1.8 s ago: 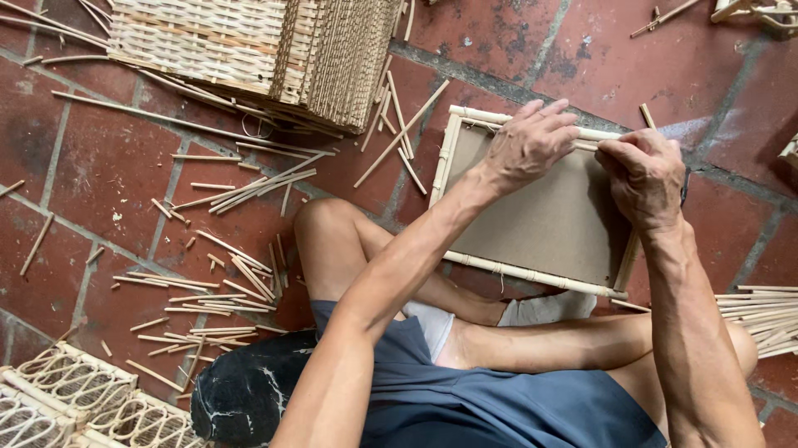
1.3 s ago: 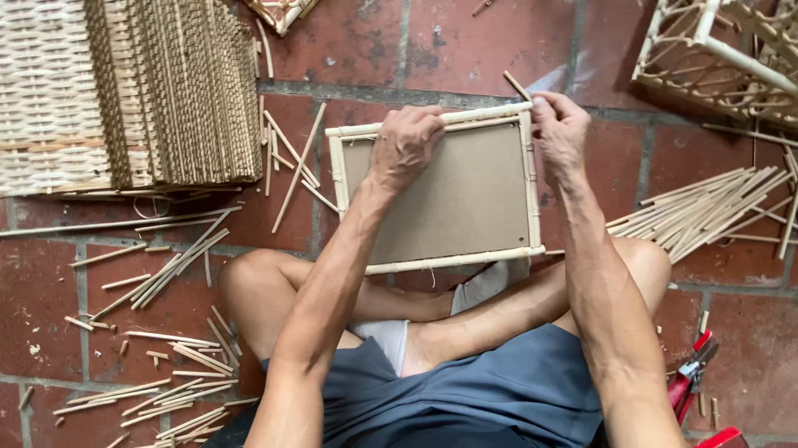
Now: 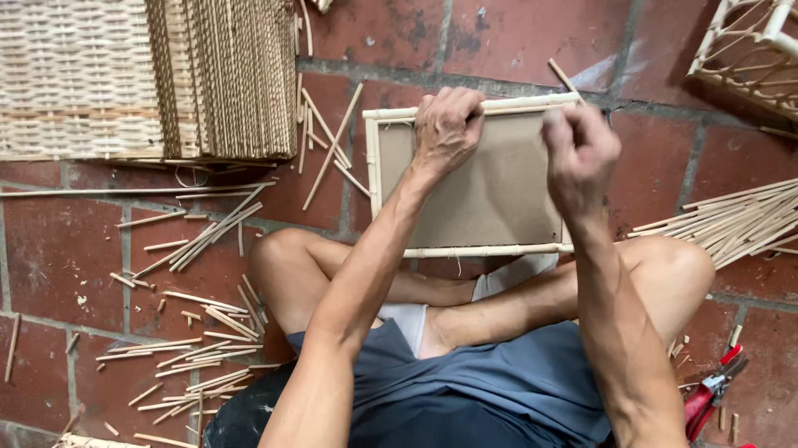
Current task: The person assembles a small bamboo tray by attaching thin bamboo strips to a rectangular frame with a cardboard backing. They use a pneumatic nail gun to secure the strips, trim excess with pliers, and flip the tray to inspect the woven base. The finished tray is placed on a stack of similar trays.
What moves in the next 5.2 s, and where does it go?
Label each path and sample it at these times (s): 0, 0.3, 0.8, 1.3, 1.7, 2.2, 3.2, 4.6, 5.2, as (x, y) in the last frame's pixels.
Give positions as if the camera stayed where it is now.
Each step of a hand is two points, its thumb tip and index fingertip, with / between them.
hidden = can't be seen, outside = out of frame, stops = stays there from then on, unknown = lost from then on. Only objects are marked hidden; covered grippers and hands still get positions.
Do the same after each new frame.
pneumatic nail gun: hidden hidden (643, 440) (657, 431) (733, 342) (617, 178) (550, 177) (450, 184) (429, 181)
left hand: (477, 111)/(480, 109) (478, 116)/(480, 112) (475, 120)/(486, 122) (479, 119)/(489, 120) (479, 119)/(487, 121) (476, 119)/(486, 119) (470, 104)/(481, 87) (395, 94)/(394, 92) (391, 93)/(397, 96)
right hand: (538, 118)/(539, 119) (651, 256)/(651, 251) outside (643, 421)/(667, 432) (706, 350)/(739, 340) (588, 177)/(599, 178) (538, 183)/(544, 183) (466, 179)/(469, 182) (448, 178)/(449, 180)

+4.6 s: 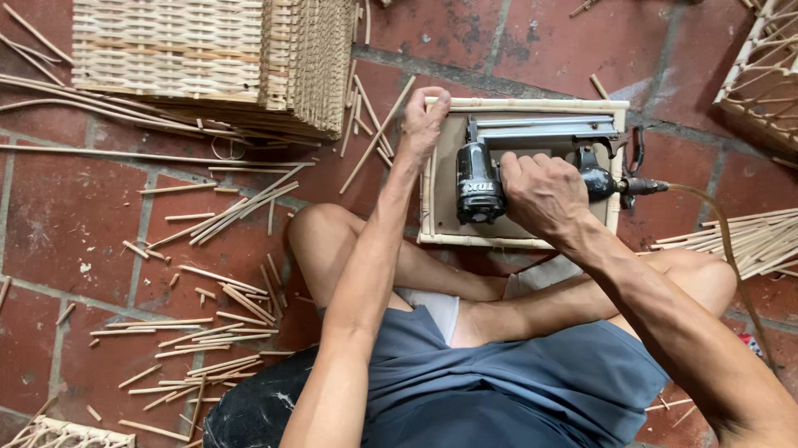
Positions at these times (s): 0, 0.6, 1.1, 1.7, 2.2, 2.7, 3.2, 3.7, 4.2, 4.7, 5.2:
rectangular woven bamboo tray: (517, 174) (520, 172) (519, 173) (513, 172) (583, 182) (565, 184) (551, 175) (551, 175) (551, 175) (547, 189) (530, 184)
pneumatic nail gun: (530, 168) (509, 164) (539, 186) (673, 447) (676, 442) stops
thin bamboo strip: (524, 112) (527, 111) (525, 111) (511, 107) (517, 138) (526, 180) (538, 239) (538, 239) (538, 239) (540, 255) (522, 242)
thin bamboo strip: (378, 134) (378, 134) (378, 134) (378, 134) (378, 134) (378, 134) (378, 134) (382, 121) (429, 127) (546, 127) (543, 116)
left hand: (448, 93)/(443, 92) (444, 92)/(445, 97) (443, 89)/(444, 97) (421, 165)/(414, 157) (489, 144)/(493, 94) (613, 138)/(628, 131) (525, 165)/(543, 155) (372, 134)/(370, 134) (418, 149)/(418, 147) (539, 134)/(539, 129) (535, 124)/(529, 121)
right hand: (519, 176)/(522, 179) (500, 174)/(502, 175) (530, 193)/(527, 182) outside (676, 406)/(713, 404) (510, 242)/(507, 246) (508, 250)/(501, 249) (591, 135)/(578, 131) (497, 161)/(496, 166) (652, 161)/(647, 162) (606, 119)/(613, 110)

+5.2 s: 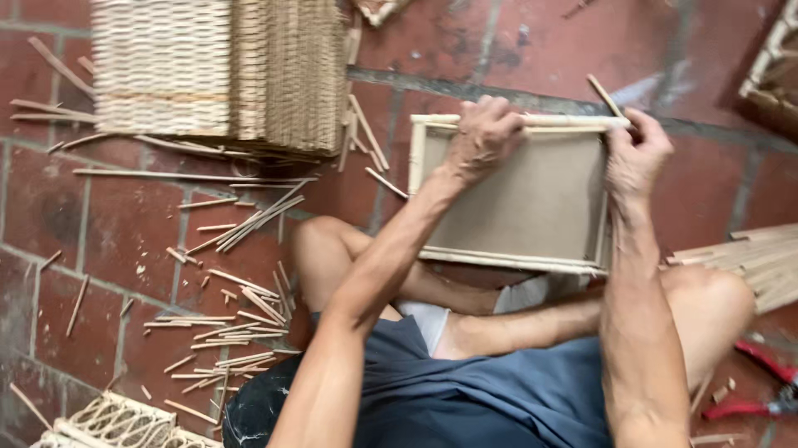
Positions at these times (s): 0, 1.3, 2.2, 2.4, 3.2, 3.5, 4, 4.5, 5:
pneumatic nail gun: outside outside outside outside outside outside (677, 225) (663, 211) (624, 205)
thin bamboo strip: (536, 123) (531, 125) (531, 134) (533, 131) (524, 140) stops
left hand: (522, 132)/(516, 130) (528, 141)/(543, 131) (520, 142)/(552, 132) (526, 144)/(554, 137) (530, 139)/(558, 136) (533, 138)/(560, 136) (528, 137)/(559, 133) (526, 137)/(558, 132) (522, 124)/(544, 110)
right hand: (616, 121)/(624, 111) (525, 153)/(519, 173) (601, 61)/(580, 75) (610, 42)/(587, 59) outside outside (640, 232)/(660, 222) (639, 213)/(654, 216) (605, 210)/(616, 209)

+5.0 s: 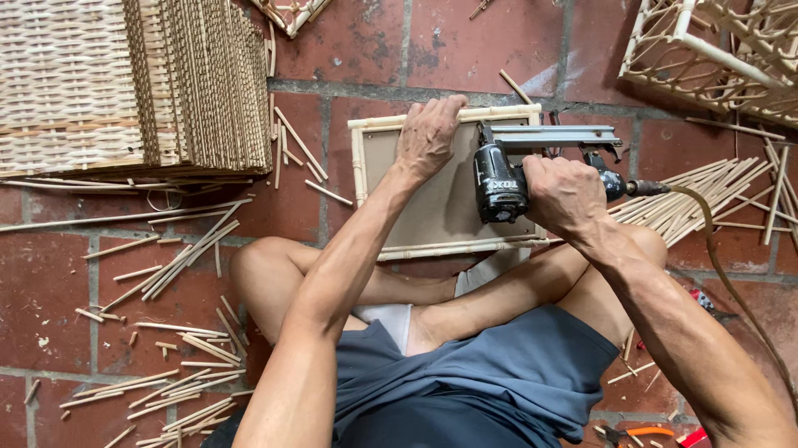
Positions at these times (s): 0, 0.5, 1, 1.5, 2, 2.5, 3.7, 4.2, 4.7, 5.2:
rectangular woven bamboo tray: (449, 184) (447, 184) (452, 178) (462, 175) (461, 174) (458, 172) (428, 155) (422, 174) (422, 176) (497, 230)
pneumatic nail gun: (544, 172) (504, 170) (498, 172) (452, 169) (425, 172) (660, 282) (623, 420) stops
thin bamboo strip: (451, 245) (454, 245) (461, 238) (468, 236) (464, 234) (462, 232) hidden hidden hidden hidden
left hand: (445, 116)/(461, 101) (435, 106)/(429, 62) (396, 118)/(387, 107) (385, 114)/(387, 113) (378, 105)/(381, 111) (354, 116)/(346, 98) (461, 257)/(464, 240) (400, 267)/(400, 252) (369, 221)/(371, 207) (396, 268)/(402, 244)
right hand: (528, 181)/(536, 178) (500, 183)/(505, 179) (497, 180)/(500, 176) (463, 179)/(465, 174) (434, 178)/(437, 177) (646, 294)/(657, 269) (622, 297)/(629, 286) (518, 204)/(518, 195) (482, 194)/(486, 163) (607, 286)/(599, 231)

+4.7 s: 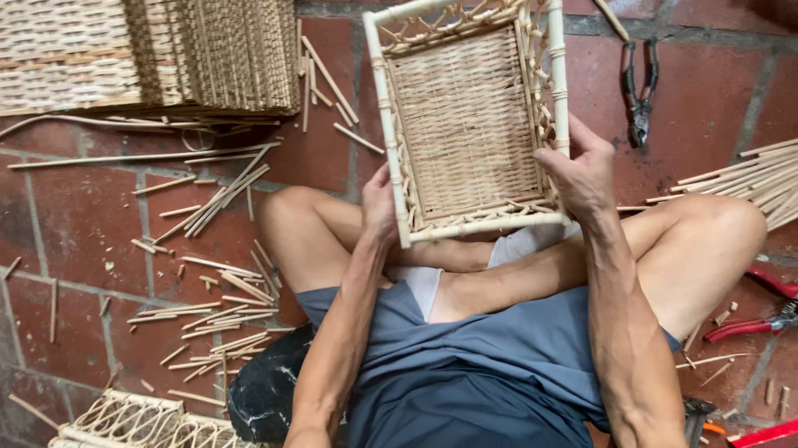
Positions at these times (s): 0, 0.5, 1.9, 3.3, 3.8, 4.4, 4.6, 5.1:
rectangular woven bamboo tray: (468, 122) (553, 199) (504, 126) (495, 120) (495, 117) (497, 117) (495, 117) (514, 183)
left hand: (405, 172)/(409, 156) (428, 229)/(437, 202) (330, 65)/(345, 60) (391, 99)/(378, 52) (394, 104)/(383, 60) (415, 138)/(407, 119) (419, 144)/(406, 125) (391, 238)/(376, 191)
right hand: (541, 147)/(552, 106) (704, 292)/(704, 210) (531, 219)/(533, 212) (610, 117)/(601, 123) (611, 103)/(596, 124) (657, 79)/(619, 107) (647, 71)/(614, 107) (787, 228)/(697, 165)

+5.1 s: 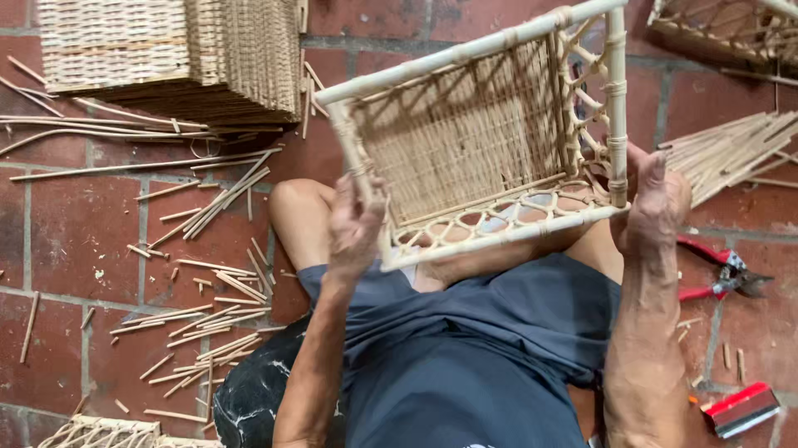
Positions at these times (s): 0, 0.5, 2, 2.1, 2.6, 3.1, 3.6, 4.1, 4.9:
rectangular woven bamboo tray: (474, 139) (403, 186) (329, 251) (327, 250) (333, 256) (346, 226) (345, 247) (335, 245) (329, 247)
left hand: (381, 203)/(367, 171) (324, 277)/(306, 240) (281, 320)/(274, 312) (281, 321)/(276, 313) (275, 330)/(267, 328) (268, 312)/(280, 306) (276, 319)/(286, 311) (283, 312)/(291, 316) (284, 311)/(282, 295)
right hand: (664, 157)/(608, 136) (580, 178)/(542, 161) (461, 201)/(450, 177) (463, 205)/(451, 179) (461, 203)/(453, 175) (444, 186)/(436, 169) (440, 194)/(433, 179) (442, 203)/(432, 179) (453, 198)/(430, 181)

